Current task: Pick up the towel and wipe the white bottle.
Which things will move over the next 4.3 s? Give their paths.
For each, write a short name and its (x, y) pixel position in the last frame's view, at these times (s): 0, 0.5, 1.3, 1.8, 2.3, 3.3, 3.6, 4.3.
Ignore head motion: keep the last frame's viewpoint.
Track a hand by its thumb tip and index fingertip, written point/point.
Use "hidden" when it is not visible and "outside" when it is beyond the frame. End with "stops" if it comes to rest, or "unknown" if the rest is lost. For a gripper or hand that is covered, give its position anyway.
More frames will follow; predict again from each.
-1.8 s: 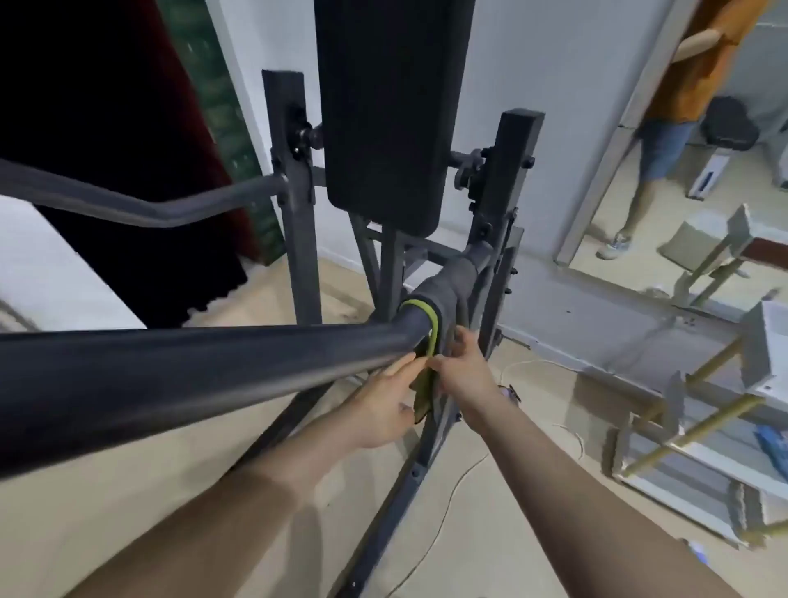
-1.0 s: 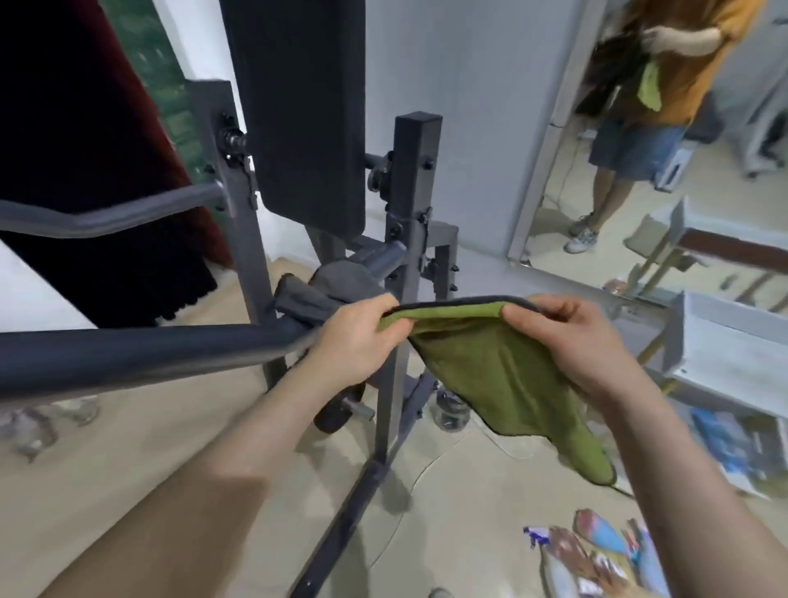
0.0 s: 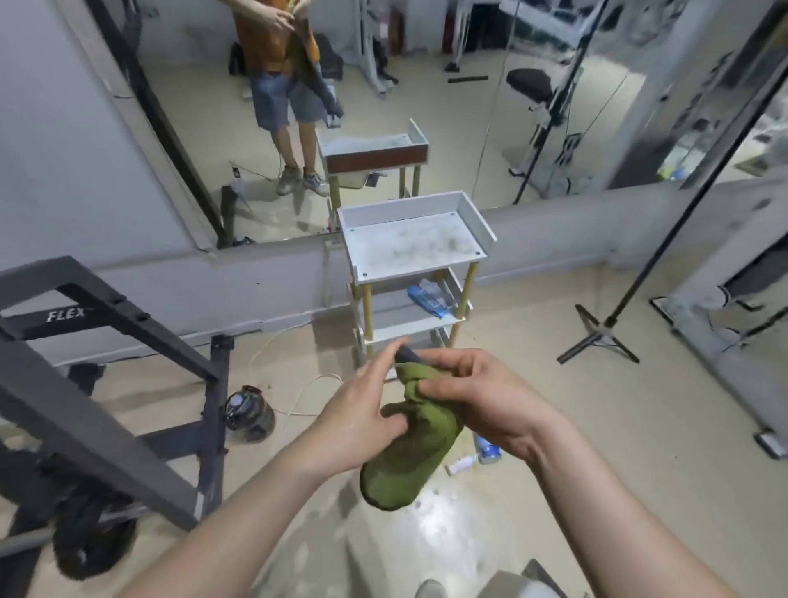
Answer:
green and gray towel: (412, 438) (430, 379) (433, 397) (419, 424) (482, 471) (455, 501) (446, 491) (474, 494)
left hand: (408, 416)/(418, 345) (450, 331)/(447, 356) (439, 401)/(437, 410) (432, 423)/(433, 432) (467, 450)/(479, 457) (436, 484)/(437, 484) (403, 473)/(405, 461) (463, 490)/(452, 475)
right hand: (419, 392)/(398, 366) (492, 337)/(488, 316) (444, 356)/(423, 341) (433, 394)/(418, 364) (495, 403)/(490, 411) (437, 492)/(437, 490) (441, 471)/(446, 480) (480, 466)/(478, 471)

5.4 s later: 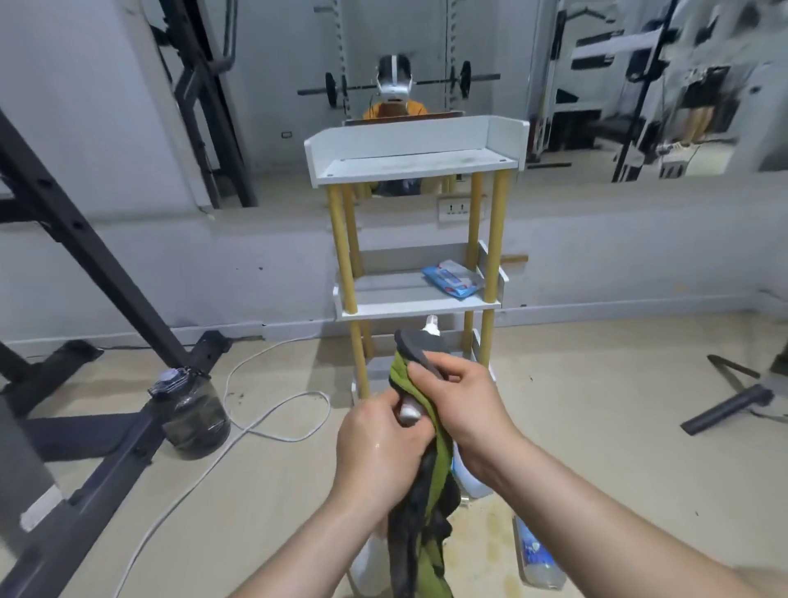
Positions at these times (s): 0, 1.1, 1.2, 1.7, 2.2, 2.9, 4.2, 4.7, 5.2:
green and gray towel: (425, 475) (382, 374) (371, 390) (334, 418) (407, 443) (392, 439) (367, 436) (362, 435) (377, 433)
small white spray bottle: (414, 397) hidden hidden hidden hidden (397, 315) (380, 301) (403, 339) (372, 321)
left hand: (417, 410)/(412, 420) (379, 335)/(361, 317) (361, 328)/(343, 319) (423, 380)/(428, 329) (367, 341)/(375, 358) (416, 339)/(402, 324) (379, 318)/(372, 329) (365, 325)/(349, 357) (358, 321)/(381, 322)
right hand: (409, 370)/(399, 363) (384, 335)/(368, 339) (397, 349)/(391, 316) (417, 313)/(397, 337) (405, 306)/(396, 348) (409, 314)/(379, 331) (367, 364)/(364, 386) (385, 323)/(383, 319) (354, 331)/(359, 304)

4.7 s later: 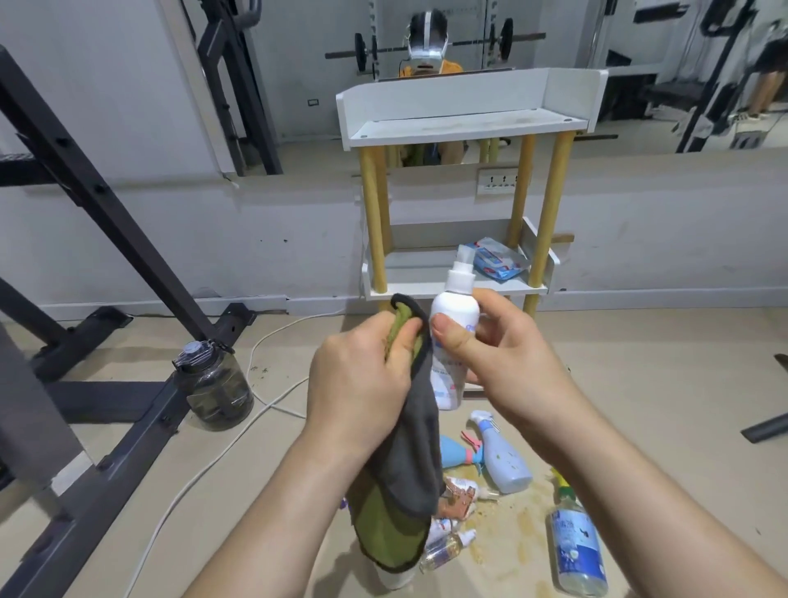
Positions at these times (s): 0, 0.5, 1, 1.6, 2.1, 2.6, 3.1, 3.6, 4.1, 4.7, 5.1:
green and gray towel: (404, 450) (422, 448) (419, 469) (466, 442) (389, 480) (434, 502) (438, 440) (443, 469) (442, 441) (401, 492) (447, 457)
small white spray bottle: (453, 333) (417, 311) (440, 296) (396, 335) (356, 278) (421, 317) (411, 314) (440, 330) (411, 355) (357, 327) (370, 320)
left hand: (409, 315)/(390, 354) (400, 310)/(427, 311) (425, 338)/(406, 352) (367, 292)/(394, 301) (350, 287)/(386, 309) (424, 326)/(439, 324) (431, 317)/(417, 290) (442, 331)/(442, 298) (402, 309)/(420, 315) (372, 294)/(357, 279) (363, 316)/(328, 304)
right hand: (435, 315)/(432, 309) (399, 323)/(404, 289) (438, 300)/(427, 272) (442, 300)/(428, 280) (376, 341)/(375, 284) (424, 307)/(412, 291) (436, 310)/(418, 295) (449, 306)/(425, 302) (420, 323)/(403, 303) (372, 353)/(355, 361) (400, 346)/(403, 311)

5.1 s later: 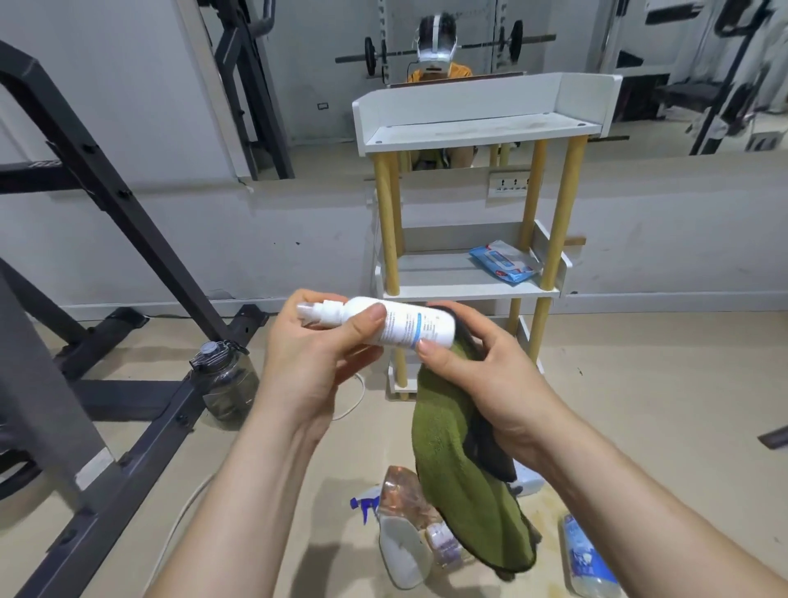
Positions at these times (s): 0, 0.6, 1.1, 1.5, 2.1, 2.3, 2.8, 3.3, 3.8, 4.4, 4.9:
green and gray towel: (465, 456) (457, 446) (478, 467) (430, 487) (476, 503) (478, 471) (457, 487) (463, 442) (502, 523) (492, 514) (484, 483)
small white spray bottle: (392, 323) (407, 342) (457, 359) (381, 315) (377, 360) (373, 370) (376, 368) (378, 355) (385, 361) (408, 365) (421, 372)
left hand: (385, 319)/(350, 307) (428, 340)/(431, 352) (477, 363)/(456, 371) (370, 305)/(393, 307) (349, 321)/(360, 344) (378, 333)/(380, 349) (366, 340)/(371, 361) (350, 323)/(356, 343) (360, 320)/(364, 348) (375, 336)/(394, 360) (420, 367)/(430, 350)
right hand: (420, 347)/(421, 314) (432, 326)/(431, 298) (476, 308)/(453, 355) (401, 361)/(403, 309) (404, 372)/(391, 332) (412, 365)/(398, 339) (411, 364)/(398, 338) (413, 365)/(407, 336) (418, 341)/(436, 376) (463, 309)/(467, 359) (482, 313)/(458, 346)

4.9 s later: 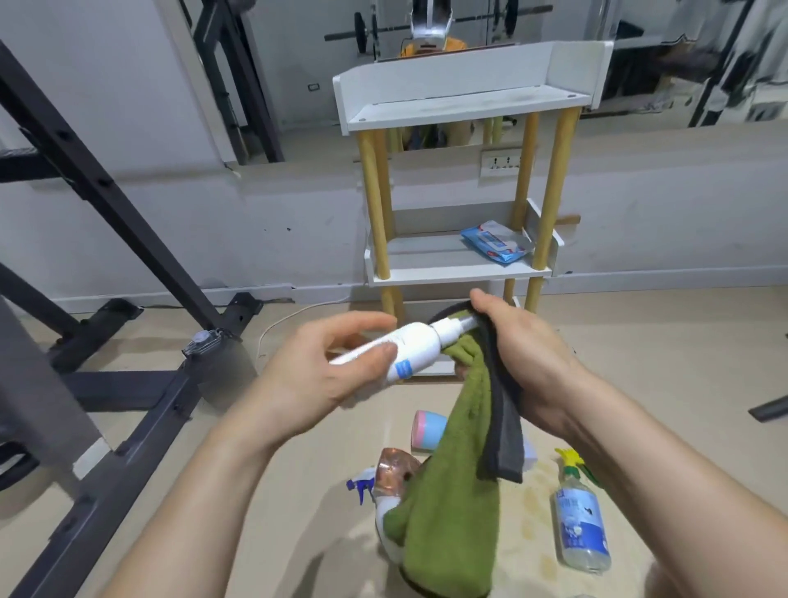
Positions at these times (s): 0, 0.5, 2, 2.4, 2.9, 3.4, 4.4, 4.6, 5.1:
green and gray towel: (465, 462) (488, 448) (399, 446) (388, 438) (430, 403) (380, 421) (339, 438) (326, 462) (151, 562)
small white spray bottle: (400, 354) (429, 378) (445, 353) (435, 318) (425, 273) (418, 294) (402, 327) (317, 331) (184, 409)
left hand: (398, 349)/(409, 331) (436, 403)/(429, 355) (406, 336)/(385, 353) (391, 329)/(404, 302) (435, 330)/(397, 272) (389, 301)/(409, 315) (376, 283)/(387, 283) (295, 269)/(313, 277) (192, 399)/(189, 394)
right hand: (464, 293)/(440, 327) (457, 301)/(451, 343) (407, 340)/(419, 329) (411, 326)/(412, 284) (419, 285)/(382, 286) (418, 282)/(397, 287) (392, 239)/(384, 284) (314, 244)/(304, 286) (174, 356)/(136, 390)

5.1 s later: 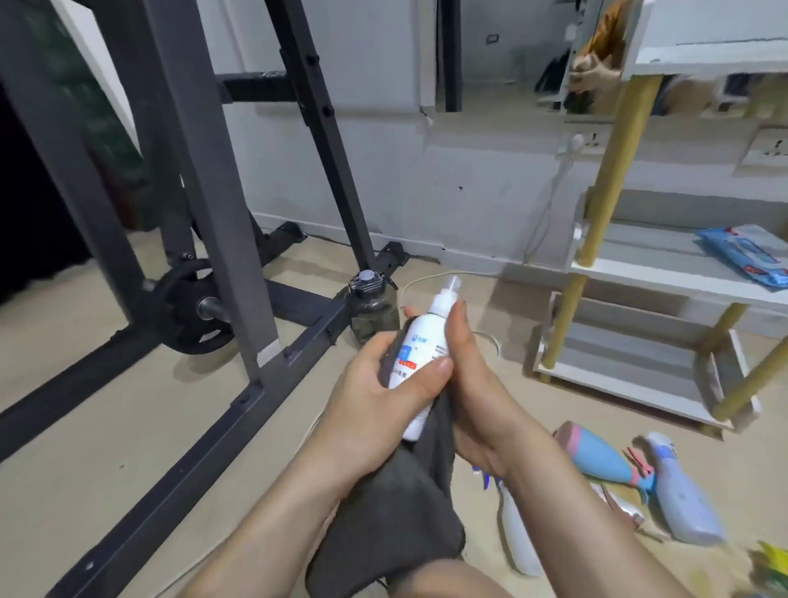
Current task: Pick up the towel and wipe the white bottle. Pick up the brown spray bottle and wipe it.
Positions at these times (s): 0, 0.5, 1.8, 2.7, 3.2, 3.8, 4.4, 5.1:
green and gray towel: (394, 506) (388, 454) (411, 500) (453, 492) outside outside outside (747, 490)
small white spray bottle: (421, 358) (369, 417) (403, 455) (387, 454) stops
brown translucent spray bottle: (616, 508) (616, 508) (616, 508) (616, 508) (616, 508) (616, 508) (531, 483) (691, 548)
left hand: (450, 354)/(435, 345) (373, 404)/(370, 397) (403, 430)/(399, 449) (393, 444)/(372, 428) (561, 414)/(587, 438) (539, 542)/(544, 537) (566, 501)/(578, 489) (735, 557)/(704, 539)
right hand: (443, 303)/(384, 323) (387, 415)/(369, 395) (402, 446)/(397, 468) (457, 439)/(444, 455) (760, 438)/(722, 445) (653, 587)/(648, 582) (663, 572)/(640, 566) (761, 480)/(734, 465)

